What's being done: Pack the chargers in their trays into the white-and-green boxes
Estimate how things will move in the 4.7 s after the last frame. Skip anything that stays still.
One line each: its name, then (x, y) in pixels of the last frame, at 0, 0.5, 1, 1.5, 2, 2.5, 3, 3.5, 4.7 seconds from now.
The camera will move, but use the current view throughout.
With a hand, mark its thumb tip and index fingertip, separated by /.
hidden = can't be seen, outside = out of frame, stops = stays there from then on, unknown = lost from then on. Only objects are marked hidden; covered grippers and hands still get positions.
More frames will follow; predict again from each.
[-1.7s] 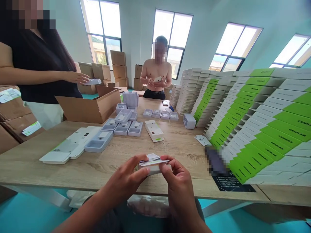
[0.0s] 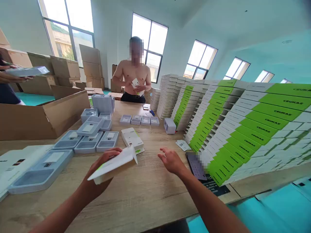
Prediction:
white-and-green charger box: (118, 169) (115, 157) (119, 159) (121, 160) (116, 157) (101, 155) (112, 158) (116, 162) (129, 192)
plastic tray with charger: (108, 140) (108, 140) (108, 140) (108, 140) (108, 140) (111, 167) (129, 187) (138, 181) (130, 180)
small white card with battery icon: (183, 145) (181, 143) (181, 144) (130, 181) hidden hidden hidden hidden hidden
right hand: (157, 155)/(158, 151) (180, 144)/(182, 141) (179, 139)/(180, 138) (134, 183)/(137, 186) (128, 179)/(123, 172) (100, 184)/(110, 171) (132, 207)/(130, 202) (142, 200)/(150, 198) (134, 205)/(146, 170)

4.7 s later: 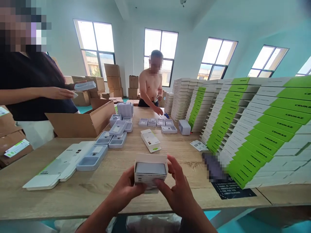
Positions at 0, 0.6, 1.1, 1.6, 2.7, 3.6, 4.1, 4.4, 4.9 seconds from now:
white-and-green charger box: (151, 173) (154, 192) (152, 193) (152, 191) (151, 156) hidden hidden hidden hidden
plastic tray with charger: (151, 169) (153, 186) hidden hidden hidden hidden hidden hidden hidden
plastic tray with charger: (92, 157) (92, 157) (92, 157) (92, 157) (92, 157) (92, 157) (92, 157) (92, 157) (97, 153)
left hand: (145, 182)/(148, 168) (139, 198)/(145, 187) (142, 199)/(143, 200) (144, 189)/(149, 186) unknown
right hand: (156, 182)/(164, 159) (164, 197)/(161, 187) (160, 197)/(163, 197) (160, 190)/(161, 190) (167, 179)/(166, 155) (183, 98)/(183, 95) (152, 148)/(154, 159) (148, 157)/(151, 167) (147, 163)/(153, 169)

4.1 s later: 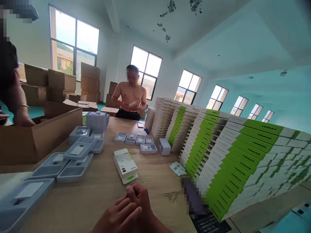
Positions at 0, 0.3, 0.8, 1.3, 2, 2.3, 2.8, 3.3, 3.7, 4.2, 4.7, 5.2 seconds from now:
white-and-green charger box: (10, 183) (10, 183) (10, 183) outside outside outside outside (154, 231) (140, 220) outside outside hidden
plastic tray with charger: (24, 199) (24, 199) (25, 206) (45, 211) stops
left hand: (134, 216)/(146, 215) (87, 229)/(96, 216) (28, 219)/(11, 207) outside outside/(44, 206) outside/(95, 203) (98, 232)/(102, 218) (121, 196)/(125, 198) (107, 189)/(109, 191) outside/(116, 177) outside/(131, 218) outside
right hand: (130, 184)/(130, 199) (122, 199)/(125, 213) (119, 207)/(127, 217) (118, 208)/(126, 217) (118, 205)/(106, 215) (126, 211)/(112, 219) (140, 194)/(123, 200) (142, 187)/(131, 193) (134, 197)/(123, 203) (147, 186)/(123, 195) (150, 212)/(122, 221) outside

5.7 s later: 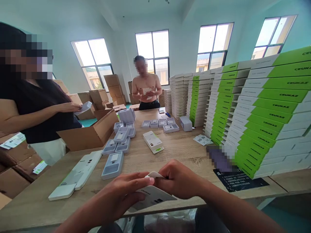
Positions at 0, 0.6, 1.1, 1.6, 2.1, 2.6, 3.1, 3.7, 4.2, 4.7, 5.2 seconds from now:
white-and-green charger box: (153, 194) (152, 186) (148, 182) (150, 180) (148, 182) (147, 172) (149, 172) (137, 152) (142, 152) (144, 152) (128, 152)
small white card with battery icon: (203, 140) (203, 140) (203, 140) (203, 140) (203, 140) (203, 140) (203, 140) (199, 139) (193, 138) (151, 155) hidden
left hand: (141, 194)/(155, 184) (136, 191)/(157, 186) (138, 187)/(157, 175) (142, 189)/(148, 185) (144, 192)/(147, 186) (135, 182)/(138, 172) (140, 177)/(135, 160) (142, 151)/(138, 147) (142, 154)/(140, 148) (139, 158)/(139, 149) (125, 156)/(126, 147)
right hand: (153, 183)/(173, 187) (160, 179)/(160, 187) (159, 191)/(155, 177) (156, 176)/(160, 182) (156, 178)/(155, 181) (156, 178)/(153, 166) (162, 173)/(158, 164) (191, 139)/(193, 137) (186, 136)/(190, 139) (147, 149)/(147, 156) (115, 186)/(113, 182)

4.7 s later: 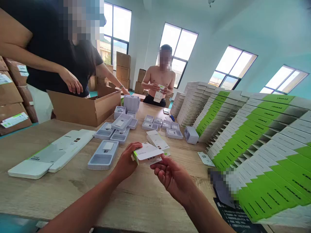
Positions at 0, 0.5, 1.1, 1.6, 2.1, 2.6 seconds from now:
white-and-green charger box: (147, 153) (133, 148) (144, 154) (156, 173) (163, 211) (161, 223)
plastic tray with charger: (103, 154) (103, 154) (165, 190) (155, 166) (162, 194) (159, 212)
left hand: (140, 157)/(143, 148) (127, 152)/(132, 141) (139, 156)/(143, 147) (148, 185)/(156, 173) (142, 216)/(146, 188) (139, 220)/(151, 220)
right hand: (160, 155)/(155, 162) (101, 182)/(100, 175) (171, 209)/(183, 212) (155, 195)/(177, 159) (170, 222)/(178, 198) (180, 228)/(179, 228)

